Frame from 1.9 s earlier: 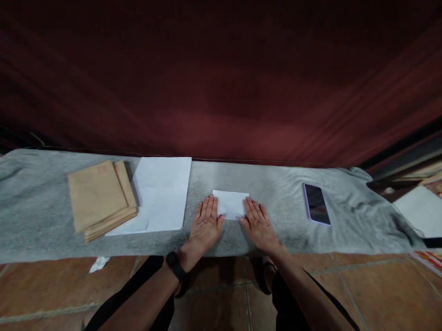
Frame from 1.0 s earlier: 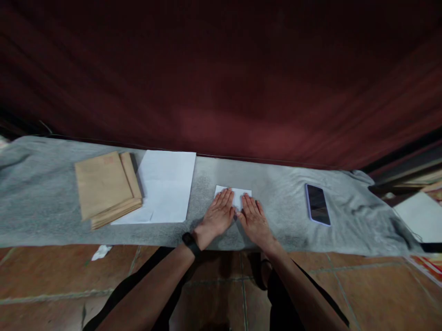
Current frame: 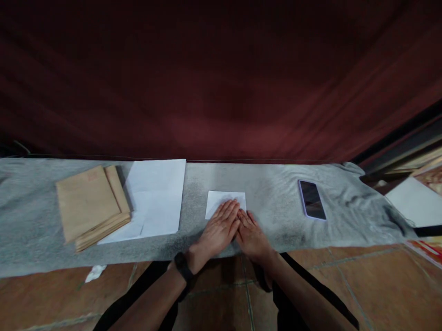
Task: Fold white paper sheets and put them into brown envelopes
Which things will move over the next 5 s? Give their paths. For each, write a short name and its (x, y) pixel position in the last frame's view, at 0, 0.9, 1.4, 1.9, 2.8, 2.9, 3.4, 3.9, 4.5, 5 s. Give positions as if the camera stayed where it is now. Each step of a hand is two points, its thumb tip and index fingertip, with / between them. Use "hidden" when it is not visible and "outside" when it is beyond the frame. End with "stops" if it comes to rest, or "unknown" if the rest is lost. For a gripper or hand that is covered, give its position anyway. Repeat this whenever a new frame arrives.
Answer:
left hand: (236, 223)/(240, 207) (224, 203)/(224, 191) (213, 204)/(207, 192) (217, 195)/(217, 197) (210, 209)/(207, 185) (209, 209)/(209, 187) (236, 228)/(240, 210) (224, 223)/(218, 204) (218, 222)/(218, 207) (224, 215)/(227, 198)
right hand: (233, 231)/(231, 214) (230, 238)/(230, 218) (226, 227)/(228, 209) (229, 219)/(226, 201) (248, 213)/(250, 201) (249, 216)/(248, 203) (227, 217)/(224, 202) (233, 215)/(236, 199) (248, 207)/(245, 197) (226, 214)/(225, 200)

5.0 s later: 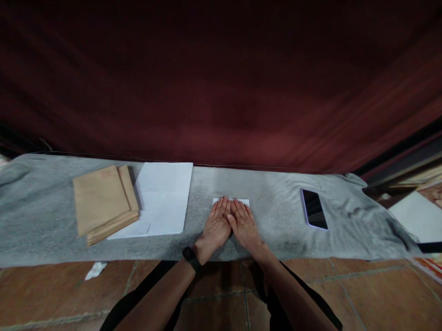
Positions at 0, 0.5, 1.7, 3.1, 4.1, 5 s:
left hand: (227, 219)/(232, 201) (226, 215)/(221, 200) (221, 231)/(218, 214) (219, 220)/(215, 205) (232, 235)/(234, 215) (222, 218)/(219, 203)
right hand: (230, 218)/(229, 204) (238, 216)/(243, 201) (233, 224)/(236, 208) (245, 217)/(247, 203) (231, 227)/(232, 209) (239, 222)/(241, 205)

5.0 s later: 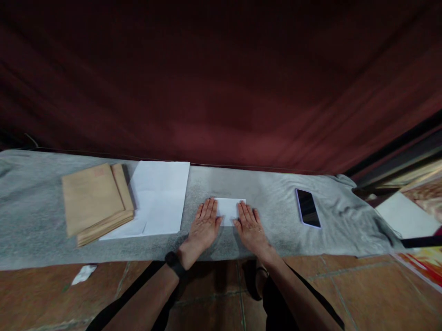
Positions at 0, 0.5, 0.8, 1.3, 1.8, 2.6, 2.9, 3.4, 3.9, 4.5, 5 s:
left hand: (219, 218)/(216, 202) (222, 240)/(227, 220) (225, 240)/(219, 217) (224, 223)/(226, 206) (222, 217)/(219, 201) (214, 206)/(215, 197) (214, 206)/(216, 196) (213, 204)/(216, 201) (215, 217)/(221, 220) (220, 220)/(224, 205) (219, 221)/(214, 204)
right hand: (236, 221)/(238, 205) (228, 242)/(231, 221) (233, 242)/(239, 220) (231, 220)/(232, 207) (231, 217)/(234, 201) (240, 208)/(239, 197) (239, 209)/(240, 196) (239, 204)/(236, 202) (250, 218)/(241, 217) (227, 223)/(223, 208) (232, 221)/(237, 204)

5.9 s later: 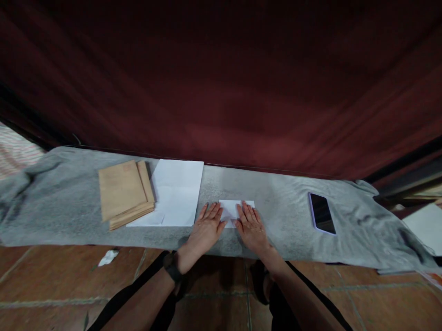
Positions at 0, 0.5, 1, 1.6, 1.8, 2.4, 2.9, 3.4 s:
brown envelope: (122, 189) (117, 187) (168, 168) (223, 190) (220, 188) (229, 199) (228, 210) (232, 210)
left hand: (223, 220)/(223, 207) (135, 203)/(109, 201) (184, 193)/(180, 191) (223, 201)/(220, 198) (226, 204)/(222, 203) (231, 222)/(235, 199) (226, 226)/(235, 198) (231, 225)/(243, 198)
right hand: (237, 222)/(238, 207) (236, 222)/(238, 207) (233, 215)/(233, 202) (239, 206)/(236, 204) (241, 203)/(238, 202) (245, 206)/(242, 204) (244, 216)/(241, 213) (250, 214)/(246, 212)

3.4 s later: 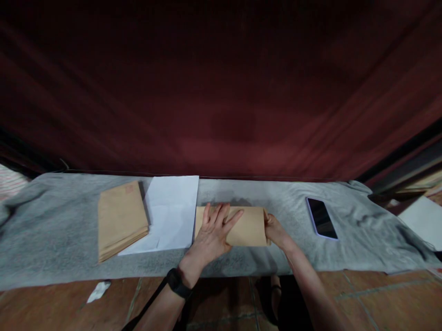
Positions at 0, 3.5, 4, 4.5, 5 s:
brown envelope: (231, 226) (237, 240) (231, 238) (221, 235) (189, 226)
left hand: (231, 241)/(242, 212) (231, 250)/(254, 235) (228, 249)/(251, 233) (220, 238)/(245, 225) (191, 236)/(201, 207)

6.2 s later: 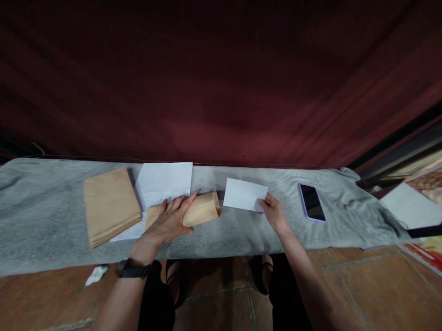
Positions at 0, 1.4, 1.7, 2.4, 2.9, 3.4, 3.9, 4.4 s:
folded white paper: (245, 195) (243, 206) (241, 208) (248, 200) (250, 198) (252, 199) (252, 200) (258, 197)
brown envelope: (184, 212) (196, 211) (201, 209) (211, 209) (213, 206) (214, 206) (214, 207) (219, 202)
left hand: (188, 227)/(194, 195) (205, 222)/(210, 191) (209, 224)/(213, 191) (217, 222)/(222, 191) (219, 219)/(223, 190) (219, 220)/(225, 191) (219, 219)/(225, 191) (223, 217)/(223, 189)
right hand: (258, 201)/(256, 200) (255, 206)/(257, 211) (248, 206)/(249, 214) (238, 209)/(237, 217) (239, 207)/(242, 201) (238, 207)/(236, 207) (239, 207)/(237, 208) (242, 204)/(240, 208)

